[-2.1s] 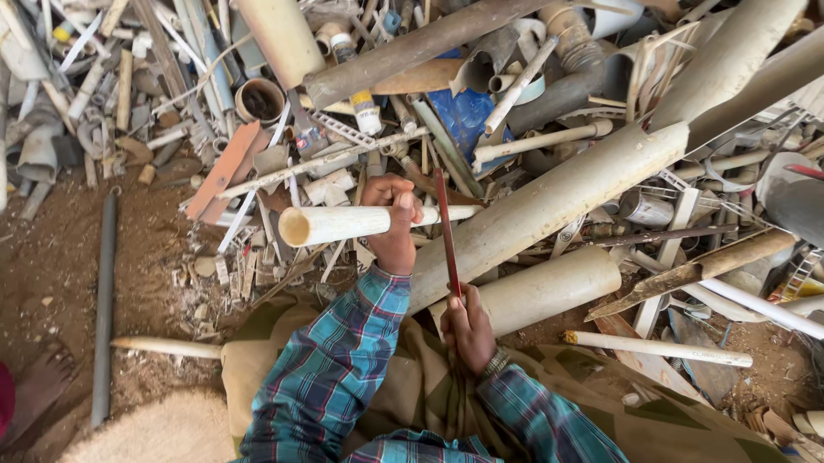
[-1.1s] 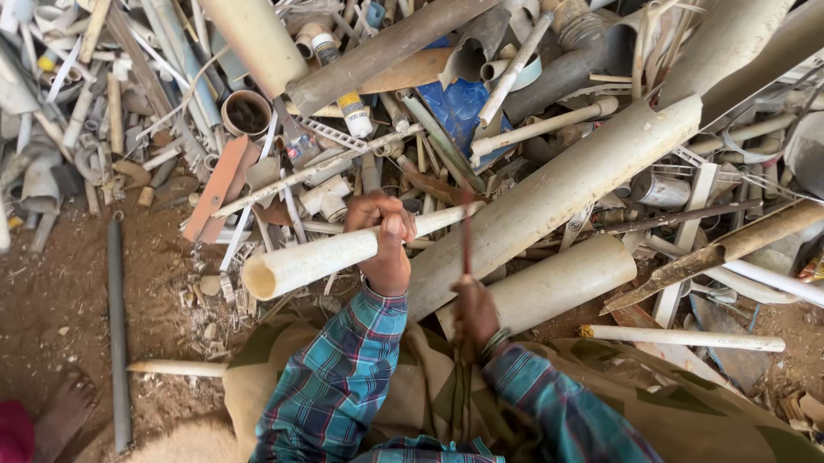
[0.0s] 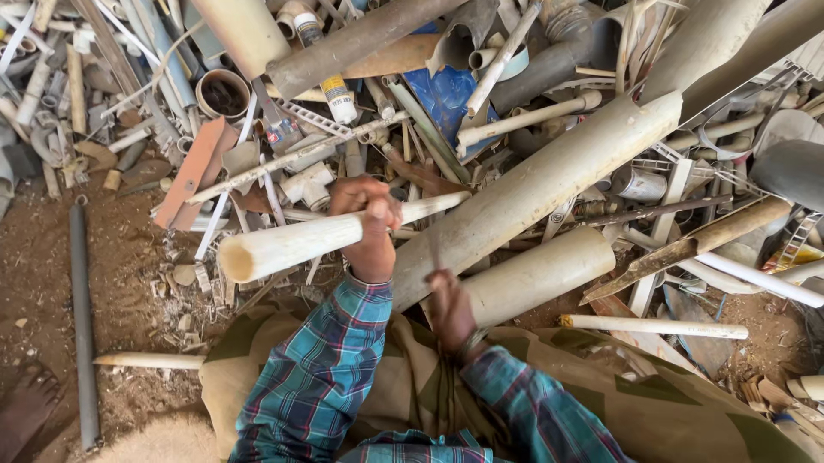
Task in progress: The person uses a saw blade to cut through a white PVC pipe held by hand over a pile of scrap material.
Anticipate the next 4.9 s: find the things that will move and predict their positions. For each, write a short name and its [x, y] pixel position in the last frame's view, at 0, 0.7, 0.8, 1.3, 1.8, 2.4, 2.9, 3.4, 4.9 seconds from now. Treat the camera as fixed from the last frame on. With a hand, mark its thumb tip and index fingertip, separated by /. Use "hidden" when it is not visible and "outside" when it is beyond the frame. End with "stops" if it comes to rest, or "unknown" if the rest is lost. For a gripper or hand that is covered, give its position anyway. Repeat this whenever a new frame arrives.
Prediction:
white PVC pipe: [337, 231] [340, 225] [340, 225] [346, 223] [346, 223] [339, 218] [314, 203] [330, 209] [334, 206]
reddish saw blade: [434, 244] [439, 237] [453, 227] [421, 217] [461, 226] [439, 218] [442, 218] [411, 227] [449, 232]
left hand: [381, 203]/[381, 190] [382, 198]/[380, 186] [382, 196]/[381, 185] [386, 198]/[388, 184] [387, 194]/[389, 185] [374, 184]/[373, 179] [330, 162]/[328, 165] [359, 173]/[352, 171] [360, 170]/[355, 168]
right hand: [434, 277]/[426, 283] [437, 276]/[430, 283] [445, 267]/[438, 282] [434, 277]/[426, 277] [452, 261]/[441, 278] [432, 271]/[424, 276] [437, 267]/[431, 278] [423, 287]/[421, 281] [434, 266]/[430, 271]

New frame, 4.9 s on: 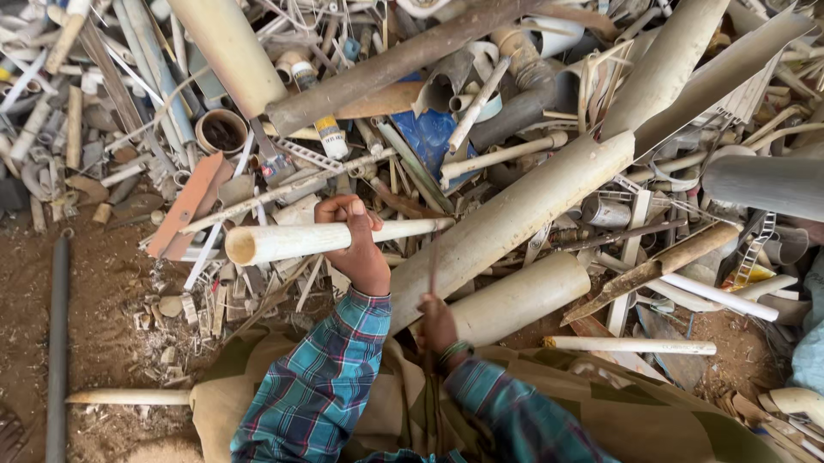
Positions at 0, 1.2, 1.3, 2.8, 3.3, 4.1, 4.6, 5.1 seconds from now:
white PVC pipe: [333, 237] [322, 220] [324, 219] [320, 195] [322, 217] [322, 216] [319, 195] [299, 196]
reddish saw blade: [433, 264] [406, 238] [414, 252] [419, 242] [394, 225] [397, 237] [431, 242] [389, 253]
left hand: [358, 204]/[353, 203] [341, 206]/[331, 193] [341, 208]/[331, 194] [330, 196]/[333, 176] [347, 201]/[343, 203] [344, 206]/[335, 191] [348, 189]/[326, 171] [313, 181]/[292, 171]
right hand: [420, 296]/[416, 302] [412, 296]/[405, 300] [411, 294]/[404, 300] [416, 280]/[411, 284] [410, 291]/[399, 278] [411, 288]/[403, 275] [423, 278]/[415, 276] [403, 285]/[394, 274]

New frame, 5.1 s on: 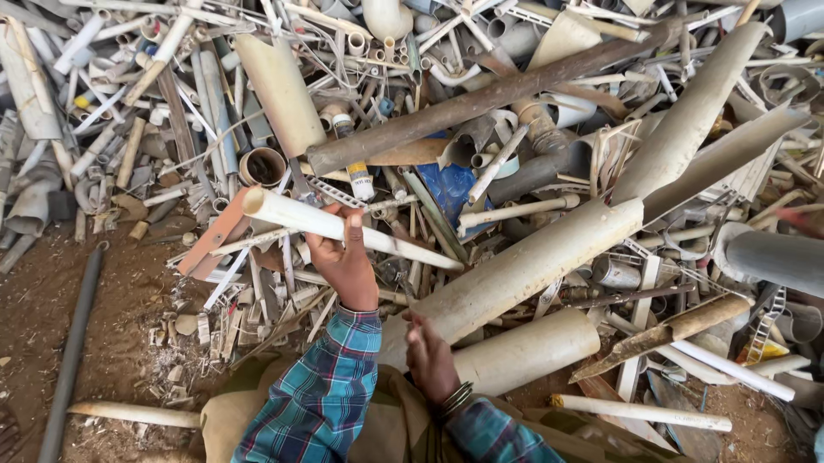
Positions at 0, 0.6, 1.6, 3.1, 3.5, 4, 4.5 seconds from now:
white PVC pipe: [341, 229] [358, 231] [362, 237] [348, 250] [354, 250] [346, 228] [350, 226]
reddish saw blade: [408, 293] [449, 287] [408, 267] [416, 296] [412, 271] [442, 293] [425, 291]
left hand: [356, 218]/[338, 207] [384, 224]/[365, 211] [384, 232]/[368, 219] [365, 236]/[369, 234] [379, 240]/[381, 236] [355, 217]/[336, 197] [367, 220]/[348, 201]
right hand: [419, 325]/[410, 314] [440, 320]/[435, 319] [415, 332]/[410, 318] [423, 331]/[417, 323] [421, 330]/[413, 322] [430, 325]/[426, 324] [427, 316]/[418, 312]

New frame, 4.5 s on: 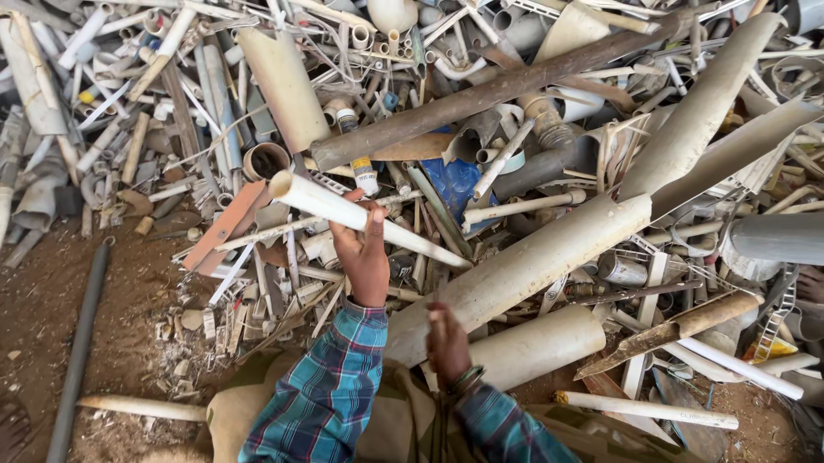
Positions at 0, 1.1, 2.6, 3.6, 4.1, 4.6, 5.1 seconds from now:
white PVC pipe: [362, 219] [382, 224] [356, 246] [363, 251] [375, 247] stops
reddish saw blade: [434, 286] [446, 284] [452, 312] [458, 298] [454, 305] [450, 312] [446, 315]
left hand: [378, 213]/[360, 193] [400, 224]/[388, 195] [361, 220]/[356, 222] [376, 223]/[370, 219] [389, 232]/[370, 219] [383, 233]/[365, 223] [385, 232]/[364, 222]
right hand: [435, 311]/[426, 307] [440, 310]/[433, 306] [459, 335]/[454, 336] [456, 337]/[452, 336] [443, 339]/[442, 322] [446, 341]/[444, 336] [451, 331]/[447, 326]

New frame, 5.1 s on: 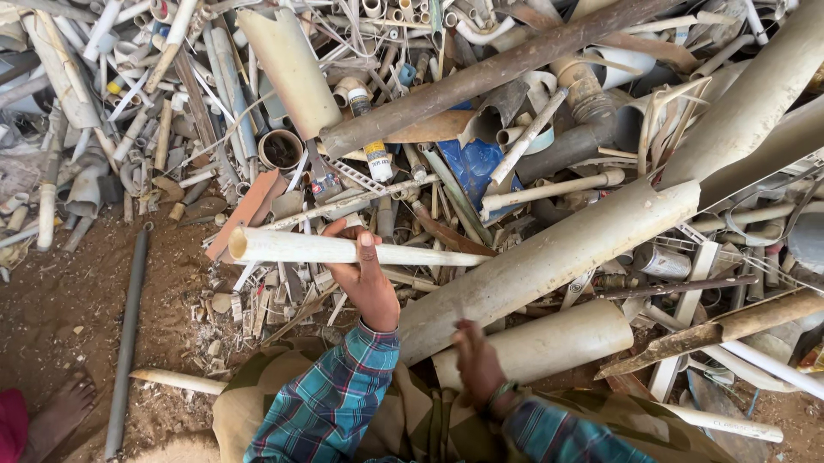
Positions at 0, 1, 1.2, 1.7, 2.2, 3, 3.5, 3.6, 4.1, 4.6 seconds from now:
reddish saw blade: [458, 306] [457, 278] [462, 278] [474, 278] [420, 284] [441, 286] [453, 287] [422, 285] [442, 285] [460, 285]
left hand: [363, 235]/[343, 221] [366, 235]/[352, 229] [371, 236]/[360, 232] [370, 235]/[359, 231] [370, 236]/[359, 228] [375, 234]/[353, 222] [358, 227]/[338, 220] [360, 228]/[341, 219] [376, 233]/[361, 227] [362, 227]/[346, 219]
right hand: [461, 324]/[460, 316] [455, 332]/[451, 329] [460, 321]/[460, 312] [468, 317]/[461, 318] [446, 336]/[444, 320] [460, 327]/[458, 317] [454, 325]/[451, 323] [443, 340]/[444, 323] [466, 315]/[464, 311] [463, 312]/[459, 310]

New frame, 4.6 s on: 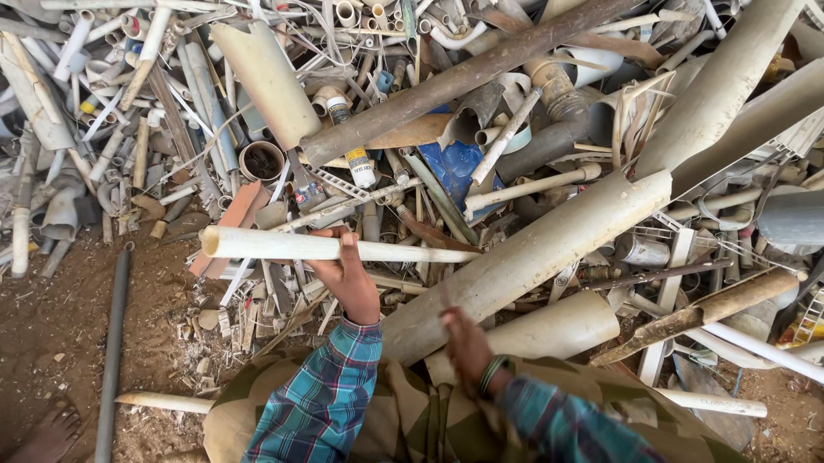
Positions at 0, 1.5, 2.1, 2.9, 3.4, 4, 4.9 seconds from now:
white PVC pipe: [331, 248] [340, 243] [344, 244] [341, 251] [347, 236] stops
reddish saw blade: [444, 289] [411, 284] [410, 287] [409, 291] [466, 279] hidden hidden
left hand: [344, 237]/[328, 230] [362, 236]/[338, 224] [367, 237]/[344, 225] [362, 242]/[352, 239] [371, 233]/[349, 211] [379, 229]/[359, 228] [373, 229]/[361, 226]
right hand: [449, 316]/[445, 315] [438, 335]/[434, 322] [444, 316]/[442, 314] [435, 331]/[430, 319] [459, 314]/[449, 329] [444, 324]/[442, 311] [441, 320]/[441, 308]

